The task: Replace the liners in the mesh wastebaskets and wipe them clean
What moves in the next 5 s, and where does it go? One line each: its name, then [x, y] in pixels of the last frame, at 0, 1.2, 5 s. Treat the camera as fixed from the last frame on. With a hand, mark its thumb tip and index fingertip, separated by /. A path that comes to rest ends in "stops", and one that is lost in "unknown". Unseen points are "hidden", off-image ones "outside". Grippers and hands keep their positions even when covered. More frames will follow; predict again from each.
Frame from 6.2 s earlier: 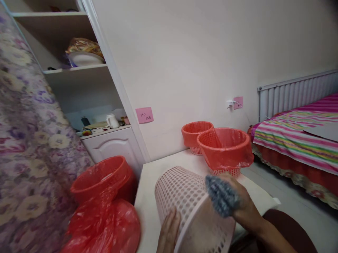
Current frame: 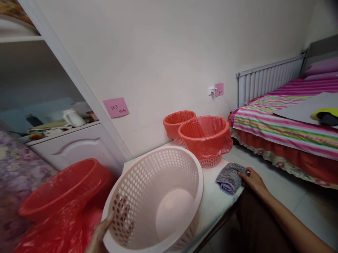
red plastic bin liner: hidden outside [208, 200]
right hand: [237, 172]/[240, 172] outside [213, 151]/[197, 154]

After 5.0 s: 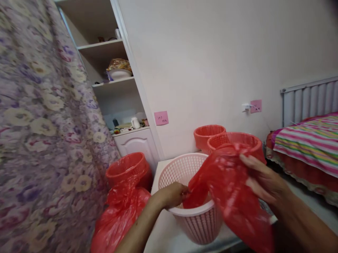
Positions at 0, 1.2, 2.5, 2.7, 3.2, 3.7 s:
red plastic bin liner: [230, 190] [194, 203] [193, 197] [190, 189] [192, 187] [190, 180]
right hand: [236, 154]/[224, 156] [246, 215]/[240, 216] [230, 172]/[230, 169] [223, 166]/[221, 166] [226, 170]/[226, 172] [217, 161]/[214, 159]

